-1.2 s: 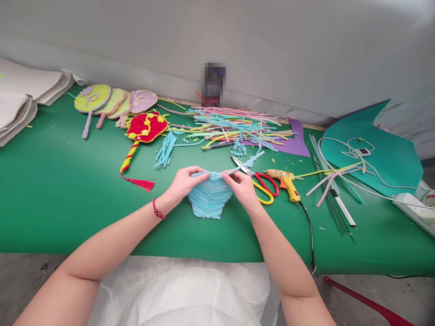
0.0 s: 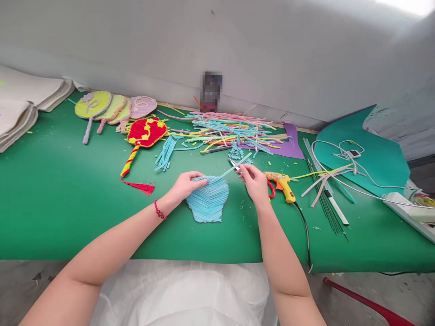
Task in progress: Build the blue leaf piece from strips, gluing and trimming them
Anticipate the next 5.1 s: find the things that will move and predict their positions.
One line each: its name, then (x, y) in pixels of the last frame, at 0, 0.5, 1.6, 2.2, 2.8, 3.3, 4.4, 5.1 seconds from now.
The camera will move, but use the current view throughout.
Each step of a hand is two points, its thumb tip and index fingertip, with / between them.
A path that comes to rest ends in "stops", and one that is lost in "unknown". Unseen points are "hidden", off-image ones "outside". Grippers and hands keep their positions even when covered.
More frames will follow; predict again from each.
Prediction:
light blue pipe-cleaner strip: (228, 172) (231, 181) (221, 177) (216, 169) (213, 167) stops
yellow hot glue gun: (281, 182) (282, 181) (289, 174) (273, 171) (227, 177) (226, 177) (228, 177) (232, 178)
left hand: (210, 180)/(208, 181) (208, 186)/(208, 185) (200, 181)/(199, 182) (198, 168)/(196, 169) (196, 183)/(197, 182) stops
right hand: (241, 167)/(236, 169) (284, 182)/(290, 185) (289, 179)/(291, 185) (258, 180)/(274, 176) (227, 188)/(235, 180) (227, 188)/(234, 179) (231, 189)/(236, 180) (235, 190)/(240, 182)

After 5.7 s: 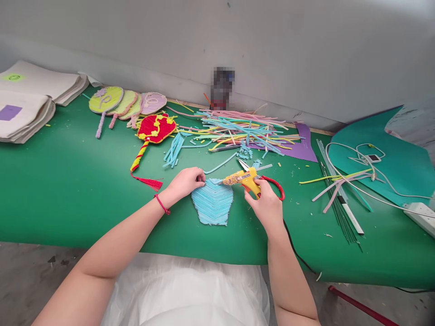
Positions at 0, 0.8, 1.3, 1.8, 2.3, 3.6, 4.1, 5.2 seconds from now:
light blue pipe-cleaner strip: (220, 165) (220, 165) (220, 165) (216, 167) (218, 164) (240, 171) (236, 174) (235, 176)
yellow hot glue gun: (245, 178) (250, 178) (257, 175) (286, 179) (290, 182) stops
left hand: (202, 183)/(204, 184) (203, 183)/(204, 184) (203, 183)/(204, 184) (195, 167)/(199, 168) (202, 172)/(202, 173) (211, 184)/(208, 182) (214, 187)/(216, 181) (212, 183)/(215, 175)
right hand: (248, 191)/(253, 183) (252, 190)/(257, 182) (256, 187)/(264, 180) (282, 182)/(292, 184) (236, 170)/(232, 172) (244, 166)/(240, 168) (237, 170)/(233, 175) (232, 174)/(230, 177)

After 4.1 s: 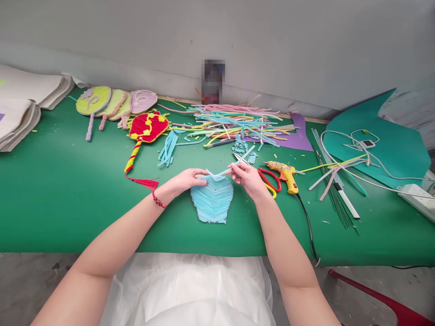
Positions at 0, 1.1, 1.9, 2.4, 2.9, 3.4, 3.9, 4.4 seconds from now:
left hand: (210, 183)/(213, 176) (208, 179)/(211, 171) (211, 174)/(211, 172) (212, 175)/(210, 173) (212, 174)/(209, 173) (212, 173)/(211, 173) (213, 179)/(212, 175) (213, 179)/(211, 176)
right hand: (232, 165)/(229, 169) (227, 168)/(226, 172) (229, 168)/(227, 172) (229, 167)/(228, 173) (223, 174)/(222, 173) stops

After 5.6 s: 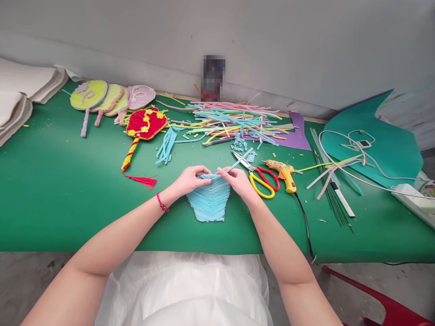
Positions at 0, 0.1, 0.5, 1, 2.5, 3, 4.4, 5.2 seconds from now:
left hand: (213, 181)/(211, 177) (213, 180)/(211, 177) (213, 179)/(211, 177) (212, 179)/(211, 177) (210, 172)/(210, 170) stops

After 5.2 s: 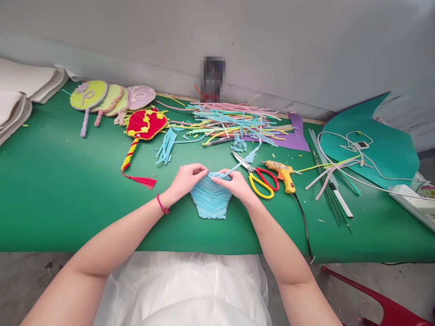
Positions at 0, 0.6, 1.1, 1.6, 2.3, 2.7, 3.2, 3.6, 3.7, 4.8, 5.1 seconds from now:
light blue pipe-cleaner strip: (235, 168) (235, 168) (235, 166) (232, 165) (226, 161) (225, 158) (234, 170) stops
scissors with red and yellow handles: (255, 174) (255, 174) (255, 174) (255, 174) (255, 174) (271, 182) (261, 194) (259, 192) (259, 192) (255, 188) (255, 187)
left hand: (209, 171)/(208, 174) (210, 173)/(209, 175) (210, 172)/(208, 174) (214, 178)/(211, 178) (211, 175)/(209, 174) (210, 173)/(208, 173) (213, 181)/(212, 181) stops
right hand: (213, 179)/(215, 179) (214, 179)/(215, 181) (218, 173)/(218, 175) (225, 171)/(223, 172) (258, 180)/(261, 180) (265, 190)/(272, 188) (256, 205)/(265, 200) (256, 204)/(265, 198) (258, 204)/(268, 200) (252, 198)/(264, 196) (252, 199)/(263, 195)

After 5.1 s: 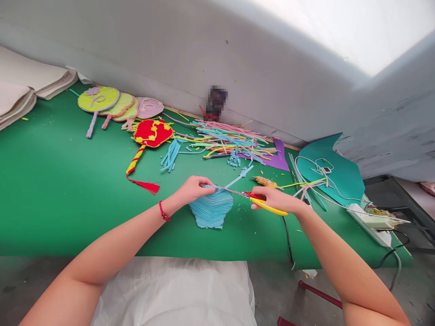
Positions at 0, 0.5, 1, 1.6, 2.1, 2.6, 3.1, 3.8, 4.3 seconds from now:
light blue pipe-cleaner leaf piece: (211, 207) (209, 208) (209, 207) (209, 207) (209, 205) (208, 206) (210, 205) (211, 202) (212, 198)
scissors with red and yellow handles: (251, 197) (250, 198) (250, 198) (249, 198) (250, 189) (235, 185) (241, 187) stops
left hand: (216, 190)/(214, 192) (216, 190)/(213, 192) (215, 190)/(213, 171) (215, 190)/(212, 169) (215, 188)/(212, 170) (214, 187)/(212, 185) (215, 187)/(214, 184) (183, 158)/(184, 151) (212, 184)/(210, 182)
right hand: (248, 207)/(257, 205) (247, 209)/(260, 205) (246, 209)/(260, 205) (247, 210)/(262, 205) (243, 197)/(257, 198) (237, 184)/(238, 185) (219, 185)/(216, 188) (220, 183)/(217, 187) (224, 179)/(219, 182)

